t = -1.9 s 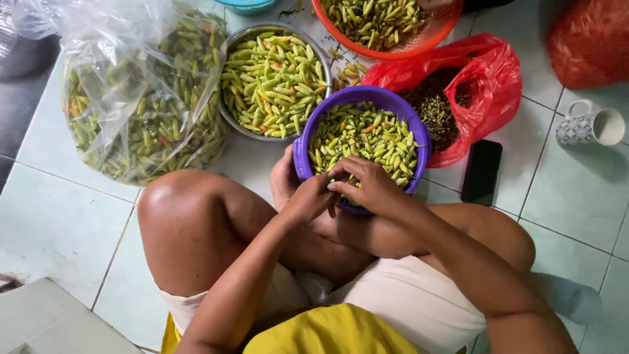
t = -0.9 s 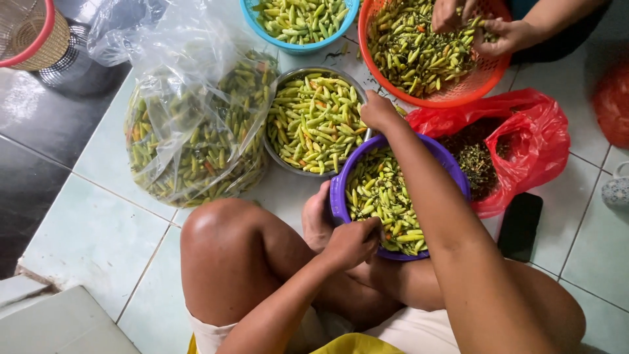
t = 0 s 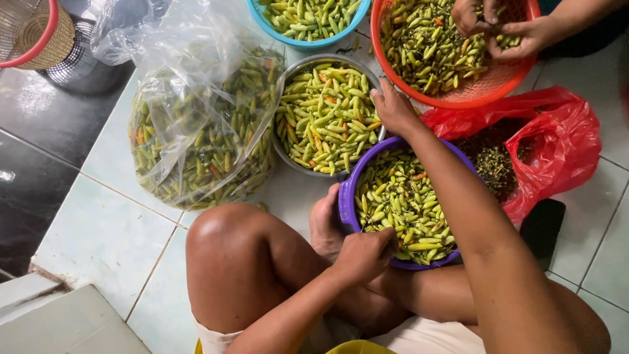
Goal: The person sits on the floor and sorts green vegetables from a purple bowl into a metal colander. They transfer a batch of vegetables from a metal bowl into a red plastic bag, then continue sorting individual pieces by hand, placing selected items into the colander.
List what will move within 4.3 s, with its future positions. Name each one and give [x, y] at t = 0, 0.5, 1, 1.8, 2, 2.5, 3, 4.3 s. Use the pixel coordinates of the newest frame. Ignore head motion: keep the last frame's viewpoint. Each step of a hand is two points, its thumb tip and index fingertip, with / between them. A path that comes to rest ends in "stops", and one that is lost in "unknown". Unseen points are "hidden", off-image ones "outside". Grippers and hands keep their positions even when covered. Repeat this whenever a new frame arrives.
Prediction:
metal colander: [327, 116] [329, 107] [326, 105] [352, 108] [393, 124] [605, 211] outside outside
left hand: [389, 250]/[389, 246] [389, 248]/[390, 245] [390, 253]/[392, 249] [392, 256]/[394, 252] [388, 259]/[388, 252] [364, 255]/[376, 249] [347, 241]/[355, 241] [339, 239]/[346, 240]
right hand: [372, 92]/[374, 88] [377, 82]/[380, 74] [370, 73]/[371, 68] [418, 88]/[414, 90] [464, 115]/[452, 116] outside outside [529, 295]/[532, 291]

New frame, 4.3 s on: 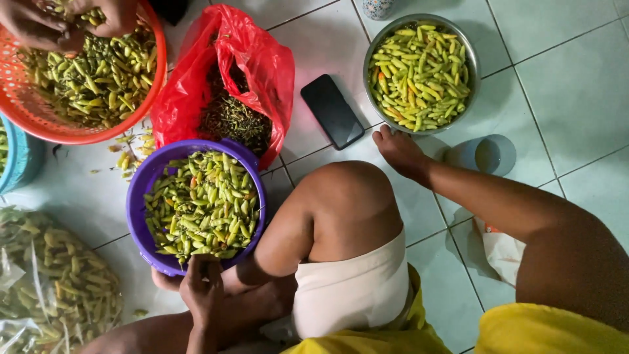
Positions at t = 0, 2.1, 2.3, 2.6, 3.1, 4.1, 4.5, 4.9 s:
red plastic bag of chilies: hidden outside outside outside outside [306, 17] [301, 26] [309, 5]
right hand: [388, 140]/[384, 137] outside outside [300, 20]/[301, 5] [336, 92]/[337, 87] [356, 130]/[353, 131] [294, 33]/[290, 32] [458, 1]/outside

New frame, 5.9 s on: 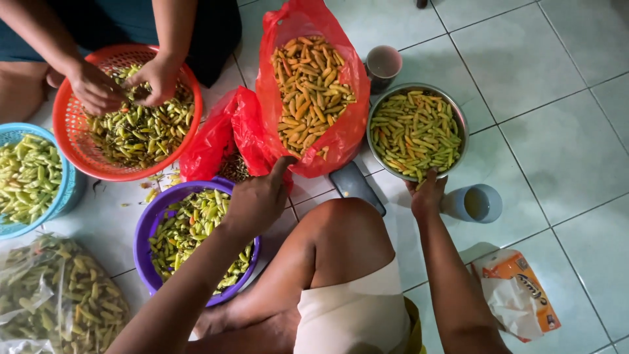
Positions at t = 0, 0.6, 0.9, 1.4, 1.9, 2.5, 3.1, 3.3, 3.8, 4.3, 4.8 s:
metal colander: [418, 133] [439, 124] [412, 99] [234, 119] [217, 134] [263, 120] [271, 119] [272, 118] [280, 112] [295, 103] [285, 89]
red plastic bag of chilies: [313, 90] [313, 90] [313, 90] [313, 90] [313, 90] [313, 90] [330, 70] [329, 69] [327, 82] [326, 80] [322, 87]
left hand: [282, 189]/[289, 161] [269, 192]/[280, 163] [268, 196]/[275, 167] [269, 233]/[266, 194] [232, 279]/[250, 261] [178, 146]/[187, 103] [235, 68]/[244, 12] [239, 63]/[247, 11] [229, 54]/[232, 38] [238, 38]/[220, 17] [212, 36]/[217, 33]
right hand: [433, 163]/[446, 166] [477, 164]/[482, 156] [481, 140]/[474, 126] [328, 136]/[326, 132] [286, 167]/[286, 149] [303, 172]/[304, 153] [300, 176]/[303, 157] [300, 177]/[301, 158] [308, 171]/[305, 155] [319, 165]/[316, 149] [311, 147]/[300, 141]

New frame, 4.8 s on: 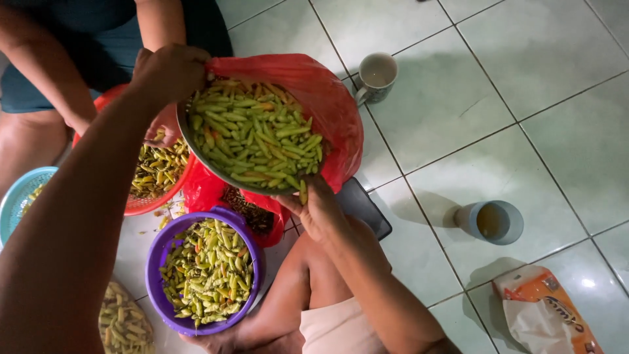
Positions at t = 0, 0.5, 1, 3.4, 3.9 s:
metal colander: [254, 134] [252, 126] [264, 123] [262, 114] [276, 123]
red plastic bag of chilies: [314, 108] [309, 102] [313, 106] [308, 99] [308, 95]
left hand: [200, 75]/[206, 70] [194, 71]/[202, 63] [206, 62]/[215, 58] [223, 35]/[235, 49] [247, 35]/[256, 30]
right hand: [301, 176]/[291, 169] [293, 174]/[284, 161] [308, 170]/[298, 164] [293, 153]/[293, 146] [331, 157]/[329, 149]

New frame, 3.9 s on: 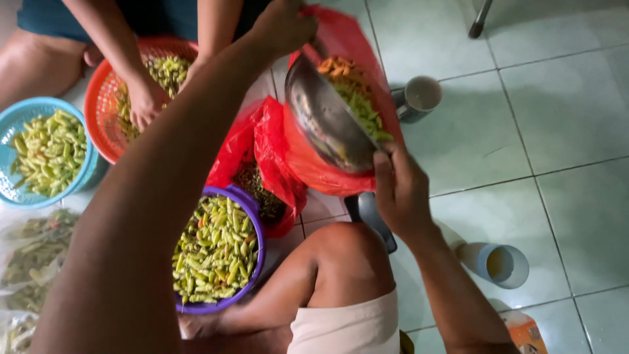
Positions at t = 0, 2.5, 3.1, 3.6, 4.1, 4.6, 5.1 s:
metal colander: [332, 116] [373, 100] [375, 101] [390, 117] [141, 292] [111, 257] [119, 246]
red plastic bag of chilies: [346, 98] [320, 171] [323, 147] [326, 120] stops
left hand: [305, 25]/[312, 23] [278, 52]/[279, 43] unknown
right hand: [380, 160]/[377, 153] [445, 130]/[427, 130] [460, 146]/[437, 122] [528, 183]/[517, 85] [202, 323]/[198, 308] [122, 297]/[121, 288] [136, 293]/[142, 285]

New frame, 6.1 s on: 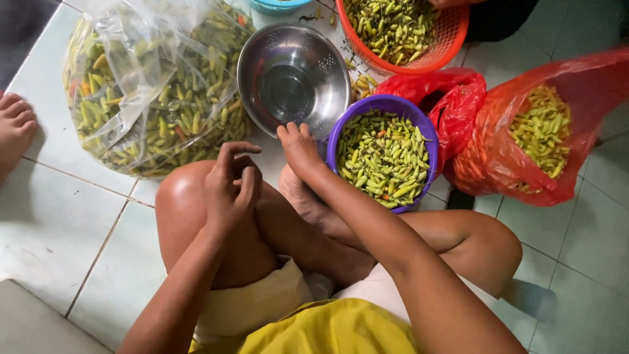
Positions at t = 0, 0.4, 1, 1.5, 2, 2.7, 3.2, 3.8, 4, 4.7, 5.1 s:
green chili pepper: hidden hidden hidden [402, 165] [387, 162] [381, 167] [382, 169] [351, 143] [340, 135] [304, 105] [304, 105]
left hand: [245, 168]/[256, 149] [259, 171]/[265, 156] [270, 174]/[279, 167] [343, 181]/[355, 170] [378, 173]/[385, 162] [375, 169]/[374, 167] [375, 171]/[380, 170] [367, 155]/[374, 156] [356, 139]/[363, 140] [353, 146]/[365, 135] [368, 171]/[366, 160]
right hand: [283, 137]/[285, 135] [277, 154]/[286, 139] [362, 145]/[361, 137] [408, 174]/[405, 164] [396, 171]/[394, 162] [389, 171]/[387, 168] [389, 174]/[386, 174] [399, 165]/[403, 156] [384, 160]/[385, 151] [389, 152]/[384, 148] [380, 168]/[378, 160]

